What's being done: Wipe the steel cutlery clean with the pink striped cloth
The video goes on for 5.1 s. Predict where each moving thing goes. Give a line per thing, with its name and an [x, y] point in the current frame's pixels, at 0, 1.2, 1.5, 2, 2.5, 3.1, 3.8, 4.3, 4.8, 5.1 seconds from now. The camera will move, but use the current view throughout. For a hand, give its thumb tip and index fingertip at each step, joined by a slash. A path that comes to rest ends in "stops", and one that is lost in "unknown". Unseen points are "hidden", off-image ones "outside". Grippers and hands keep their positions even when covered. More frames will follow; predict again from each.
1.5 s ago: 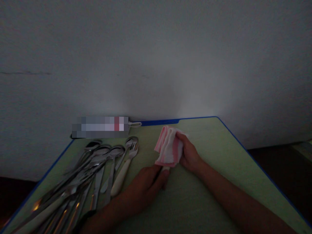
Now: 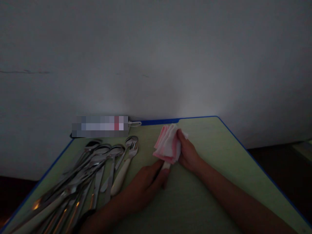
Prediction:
pink and white striped cloth: [168, 143] [171, 141] [165, 149] [169, 140] [173, 141] [167, 144] [167, 145] [169, 143] [166, 145] [165, 146]
steel fork with cream handle: [167, 162] [168, 162] [166, 153] [168, 159] [171, 160] [169, 155] [168, 155] [169, 156] [167, 153] [167, 153]
left hand: [168, 171]/[167, 182] [169, 175]/[167, 182] [167, 166]/[163, 179] [169, 170]/[164, 183] [171, 174]/[168, 182] [168, 168]/[163, 181] [167, 163]/[164, 179] [169, 170]/[167, 180] [166, 167]/[164, 183] [168, 167]/[162, 184]
right hand: [178, 131]/[170, 132] [179, 134]/[172, 137] [171, 142]/[165, 147] [182, 132]/[168, 133] [182, 132]/[170, 135] [170, 144]/[165, 139] [170, 145]/[166, 141] [172, 141]/[167, 139] [168, 148]/[164, 143] [165, 151]/[163, 146]

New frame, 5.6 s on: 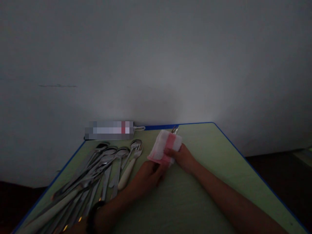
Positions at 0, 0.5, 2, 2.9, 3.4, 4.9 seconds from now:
pink and white striped cloth: [165, 147] [165, 145] [165, 146] [165, 147] [167, 146] [168, 138]
steel fork with cream handle: [167, 152] [166, 152] [166, 152] [166, 154] [165, 160] [166, 156]
left hand: [167, 161]/[163, 180] [165, 159]/[163, 176] [168, 160]/[164, 173] [169, 163]/[163, 181] [169, 164]/[164, 180] [169, 162]/[166, 174]
right hand: [166, 152]/[164, 147] [166, 152]/[163, 146] [167, 150]/[163, 144] [172, 139]/[166, 140] [172, 140]/[168, 139] [176, 137]/[173, 137]

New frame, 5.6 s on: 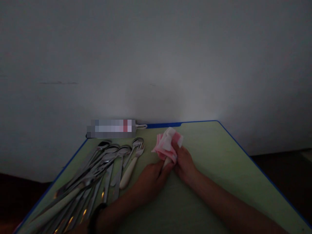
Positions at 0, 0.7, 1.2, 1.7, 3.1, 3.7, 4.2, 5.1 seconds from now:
pink and white striped cloth: [167, 144] [169, 145] [172, 143] [177, 139] [171, 142] [173, 138] [171, 140] [172, 141]
steel fork with cream handle: [167, 161] [167, 161] [170, 159] [172, 156] [166, 157] [174, 159] [170, 158] [170, 158]
left hand: [172, 165]/[170, 176] [169, 164]/[169, 179] [172, 166]/[169, 178] [171, 165]/[168, 179] [168, 160]/[169, 170] [174, 175]/[173, 181] [171, 166]/[170, 174] [171, 166]/[170, 175]
right hand: [175, 140]/[168, 144] [176, 141]/[168, 144] [177, 139]/[175, 135] [187, 131]/[180, 135] [176, 138]/[171, 138] [183, 132]/[174, 141] [176, 136]/[172, 142] [175, 138]/[172, 139]

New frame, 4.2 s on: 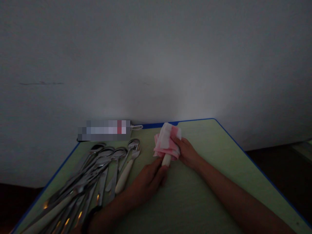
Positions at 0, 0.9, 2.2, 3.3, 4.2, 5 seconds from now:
pink and white striped cloth: [167, 140] [168, 142] [176, 138] [170, 137] stops
steel fork with cream handle: [167, 159] [167, 160] [162, 140] [220, 128] [222, 127] [222, 130]
left hand: [167, 168]/[167, 176] [168, 169]/[167, 177] [161, 160]/[163, 169] [168, 167]/[164, 178] [167, 167]/[164, 179] [150, 171]/[149, 172]
right hand: [173, 137]/[169, 143] [172, 138]/[169, 140] [176, 134]/[173, 134] [217, 128]/[216, 129] [221, 128]/[222, 129] [160, 159]/[155, 148]

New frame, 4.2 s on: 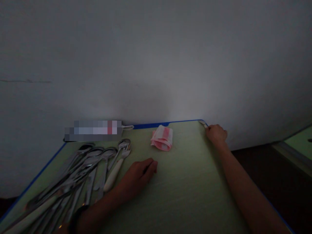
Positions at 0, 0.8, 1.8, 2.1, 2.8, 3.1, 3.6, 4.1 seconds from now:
pink and white striped cloth: [162, 138] [162, 138] [162, 138] [162, 138] [176, 132] [178, 131] [169, 134] [160, 139]
steel fork with cream handle: [37, 212] hidden hidden [72, 194] [142, 162] [147, 161] [149, 155] [147, 153]
left hand: [156, 165]/[153, 176] [139, 166]/[138, 169] [70, 186]/[63, 189] [98, 159]/[92, 166] [154, 169]/[144, 159] [149, 170]/[147, 172] [153, 164]/[155, 175] [150, 162]/[153, 170]
right hand: [207, 129]/[209, 130] [150, 157]/[146, 147] [148, 149]/[147, 145] [148, 149]/[146, 145] [166, 140]/[168, 136] [167, 139]/[168, 134] [174, 133]/[173, 128] [165, 145]/[160, 136]

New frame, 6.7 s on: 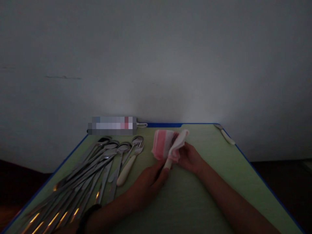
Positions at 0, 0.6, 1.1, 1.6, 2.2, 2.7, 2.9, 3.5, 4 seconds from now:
pink and white striped cloth: [170, 144] [172, 139] [172, 137] [174, 142] [170, 144] [168, 150] [169, 150] [168, 150] [169, 154]
steel fork with cream handle: [169, 162] [169, 157] [167, 152] [170, 154] [163, 149] [167, 162] [166, 159] [169, 165] [163, 158]
left hand: [170, 170]/[173, 170] [167, 167]/[168, 174] [166, 163]/[167, 171] [168, 167]/[167, 176] [164, 163]/[166, 171] [169, 170]/[170, 174] [166, 167]/[170, 172] [169, 173]/[171, 177] [162, 163]/[167, 160]
right hand: [175, 142]/[171, 142] [178, 135]/[174, 139] [180, 138]/[178, 135] [177, 136]/[171, 137] [178, 137]/[174, 134] [175, 138]/[171, 139] [173, 142]/[171, 141] [175, 137]/[170, 143] [172, 149]/[170, 145]

